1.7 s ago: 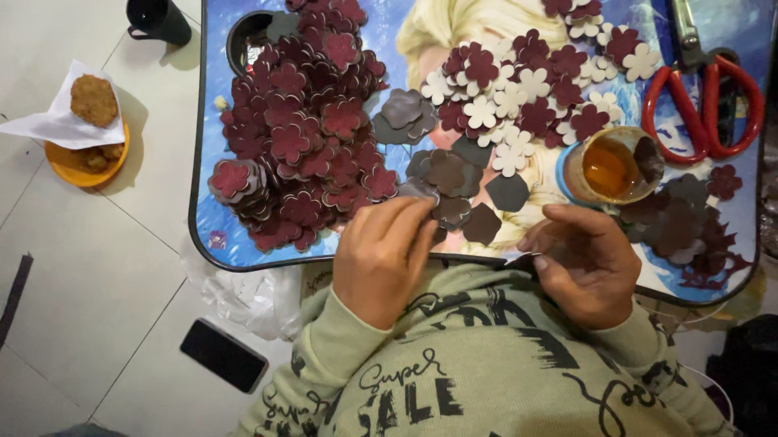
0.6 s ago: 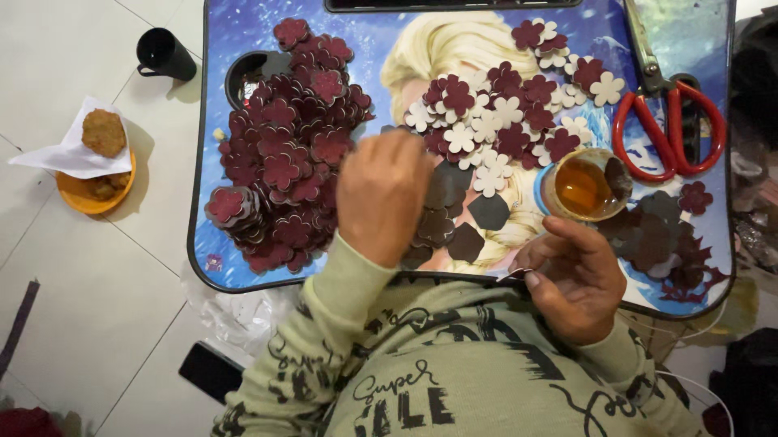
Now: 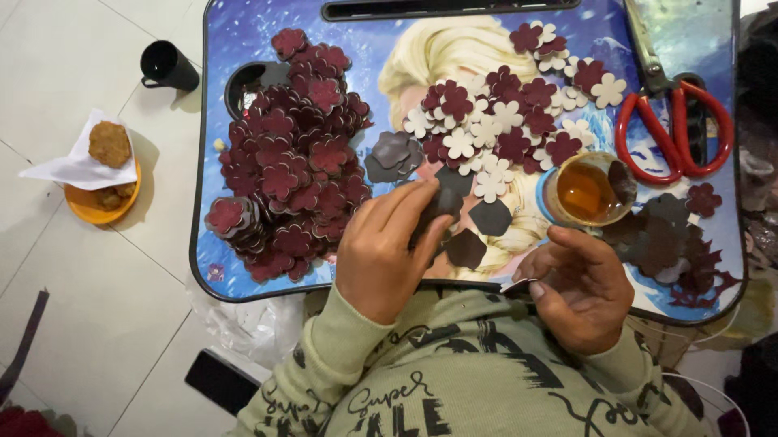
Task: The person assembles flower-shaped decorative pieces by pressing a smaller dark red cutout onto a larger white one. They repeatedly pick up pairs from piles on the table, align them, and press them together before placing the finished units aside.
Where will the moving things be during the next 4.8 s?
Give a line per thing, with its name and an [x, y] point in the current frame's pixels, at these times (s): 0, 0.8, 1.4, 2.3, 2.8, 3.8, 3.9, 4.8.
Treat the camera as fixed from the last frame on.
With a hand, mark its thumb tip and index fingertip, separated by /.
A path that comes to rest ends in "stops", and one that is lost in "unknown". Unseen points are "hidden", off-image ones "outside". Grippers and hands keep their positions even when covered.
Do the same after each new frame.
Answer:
small maroon flower cutout with white back: [517, 285] [467, 292] [463, 285] [468, 283] [478, 283] [453, 281] stops
left hand: [447, 226]/[431, 189] [439, 251]/[436, 224] [431, 246]/[428, 225] [385, 232]/[395, 206] [404, 274]/[413, 250] [406, 238]/[400, 215] [406, 217]/[397, 186] [436, 208]/[416, 201]
right hand: [539, 282]/[560, 226] [488, 291]/[474, 243] [482, 285]/[472, 223] [486, 285]/[472, 218] [495, 280]/[496, 215] [469, 281]/[460, 211] stops

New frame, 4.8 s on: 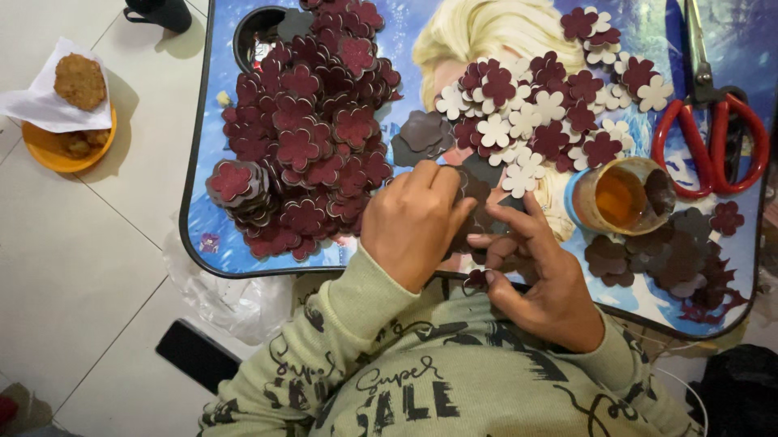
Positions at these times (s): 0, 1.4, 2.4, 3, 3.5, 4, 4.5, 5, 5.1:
small maroon flower cutout with white back: [475, 279] [474, 265] [476, 269] [472, 274] [472, 264] stops
dark brown flower cutout: hidden [414, 193] [471, 263] [469, 269] [471, 261] stops
left hand: [469, 203]/[450, 193] [414, 200]/[418, 197] [450, 258]/[447, 201] [450, 256]/[446, 201] [467, 281]/[444, 195] [456, 263]/[439, 197] [456, 262]/[438, 193] stops
right hand: [492, 278]/[496, 207] [484, 265]/[503, 181] [501, 267]/[531, 184] [490, 270]/[515, 187] [490, 263]/[519, 186] [488, 265]/[513, 190] [486, 267]/[513, 191] [498, 258]/[528, 183] [507, 255]/[532, 183]

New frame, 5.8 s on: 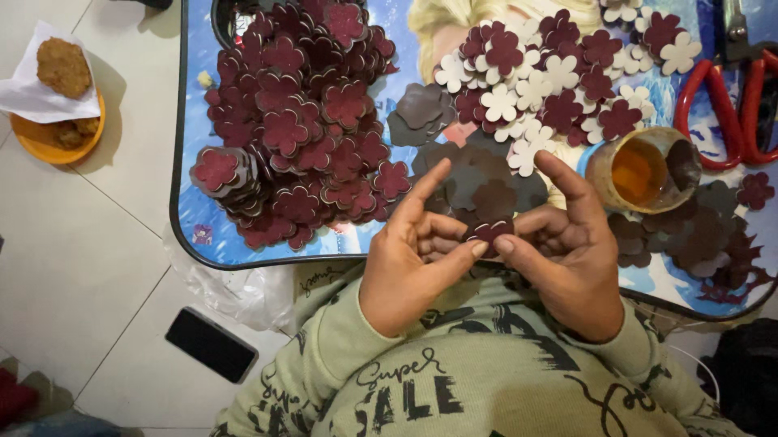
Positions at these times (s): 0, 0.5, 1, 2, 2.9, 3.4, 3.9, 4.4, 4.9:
small maroon flower cutout with white back: [489, 235] [498, 246] [492, 239] [500, 243] [503, 239] [427, 234] [188, 208] [198, 213] [207, 217]
dark brown flower cutout: [489, 232] [497, 242] [492, 235] [500, 239] [504, 236] [426, 234] [179, 211] hidden hidden
blue cartoon-printed lap table: [489, 98] [489, 98] [489, 98] [489, 98] [489, 98] [489, 98] [474, 85] [484, 86] [495, 89]
left hand: [477, 251]/[443, 165] [497, 265]/[461, 160] [469, 232]/[421, 152] [479, 235]/[458, 166] [492, 254]/[475, 174] [413, 233]/[406, 178] [180, 208]/[136, 189] [256, 242]/[196, 202] [251, 246]/[186, 207]
right hand: [506, 243]/[543, 159] [514, 236]/[563, 153] [513, 240]/[569, 144] [521, 233]/[566, 150] [509, 250]/[553, 153] [507, 269]/[551, 153] [522, 248]/[564, 156] [514, 258]/[553, 152] [527, 286]/[556, 181]

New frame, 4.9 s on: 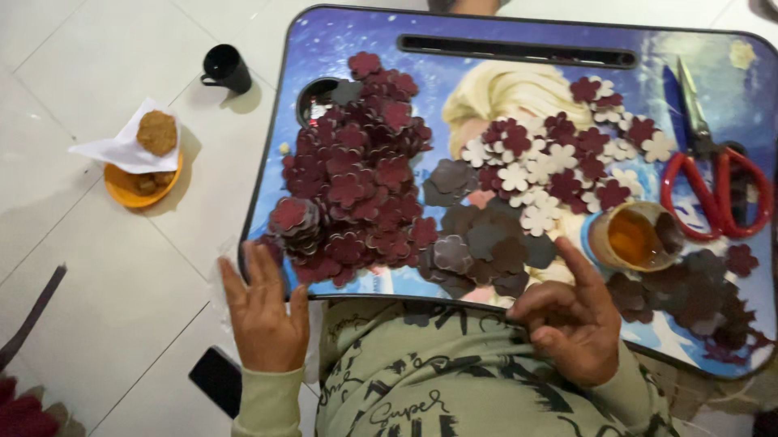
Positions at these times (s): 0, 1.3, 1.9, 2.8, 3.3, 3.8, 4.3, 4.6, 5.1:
small maroon flower cutout with white back: hidden [568, 207] [542, 265] [554, 275] [545, 279] [539, 278] [508, 312] [505, 315] [538, 319]
left hand: [303, 282]/[258, 245] [557, 229]/[561, 215] [533, 269]/[527, 216] [535, 282]/[535, 218] [527, 279]/[514, 212] [517, 276]/[496, 212] [488, 306]/[476, 245] [481, 313]/[483, 279] [518, 284]/[506, 275]
right hand: [541, 330]/[563, 241] [588, 278]/[634, 242] [591, 278]/[637, 242] [585, 308]/[581, 285] [575, 302]/[555, 280] [572, 307]/[553, 286] [524, 318]/[548, 295] [528, 321]/[553, 296] [559, 327]/[581, 293]

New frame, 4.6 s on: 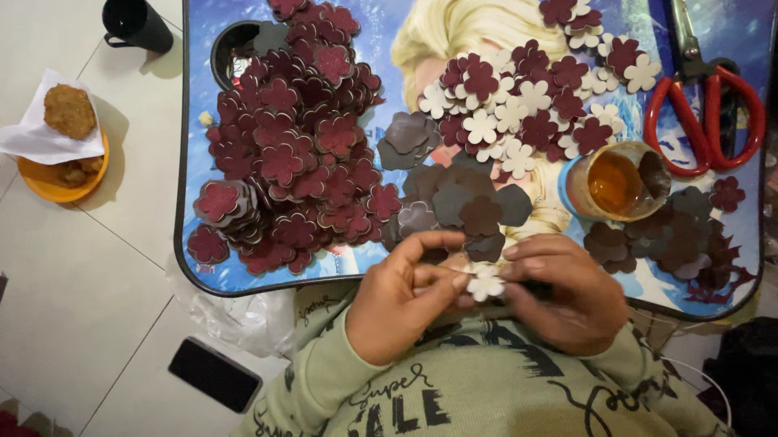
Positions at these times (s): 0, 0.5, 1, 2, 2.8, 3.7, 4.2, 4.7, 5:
small maroon flower cutout with white back: [484, 282] [520, 279] [508, 279] [497, 251] [472, 268] [473, 260] [465, 281] [463, 288] [459, 278]
dark brown flower cutout: [416, 218] [416, 218] [416, 216] [415, 210] [403, 213] [457, 255] [462, 276] [466, 285] [462, 275]
left hand: [459, 281]/[459, 243] [497, 246]/[482, 238] [477, 223]/[469, 214] [423, 210]/[430, 206] [408, 227]/[407, 216] [434, 248]/[418, 185] [429, 245]/[425, 193] [451, 273]/[424, 195] [453, 289]/[421, 195]
right hand: [510, 283]/[535, 258] [543, 285]/[565, 249] [522, 274]/[532, 226] [511, 251]/[523, 186] [484, 262]/[479, 199] [491, 253]/[508, 175] [479, 278]/[480, 186] [475, 282]/[470, 192] [472, 283]/[470, 192]

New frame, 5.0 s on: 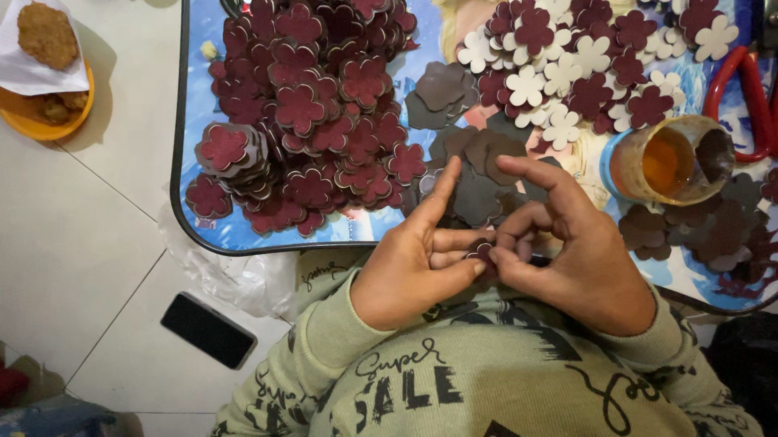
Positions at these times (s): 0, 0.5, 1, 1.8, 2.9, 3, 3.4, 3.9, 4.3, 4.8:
small maroon flower cutout with white back: [483, 255] [481, 250] [485, 228] [494, 220] [494, 222] [498, 231] [510, 217] [516, 217] [506, 233] [511, 237]
dark brown flower cutout: [480, 251] [479, 247] [482, 225] [492, 216] [493, 218] [497, 227] [509, 214] [514, 213] [505, 229] [509, 233]
left hand: [476, 266]/[448, 161] [473, 262]/[439, 152] [467, 227]/[403, 132] [482, 233]/[412, 132] [483, 233]/[423, 136] [482, 234]/[427, 139] [487, 242]/[426, 138] [488, 230]/[422, 128] [497, 226]/[454, 135] [499, 230]/[465, 146]
right hand: [497, 261]/[504, 162] [494, 254]/[509, 154] [509, 252]/[550, 139] [515, 221]/[546, 144] [514, 224]/[543, 144] [518, 225]/[546, 147] [531, 216]/[565, 137] [526, 228]/[578, 144] [522, 241]/[569, 149] [536, 227]/[563, 142]

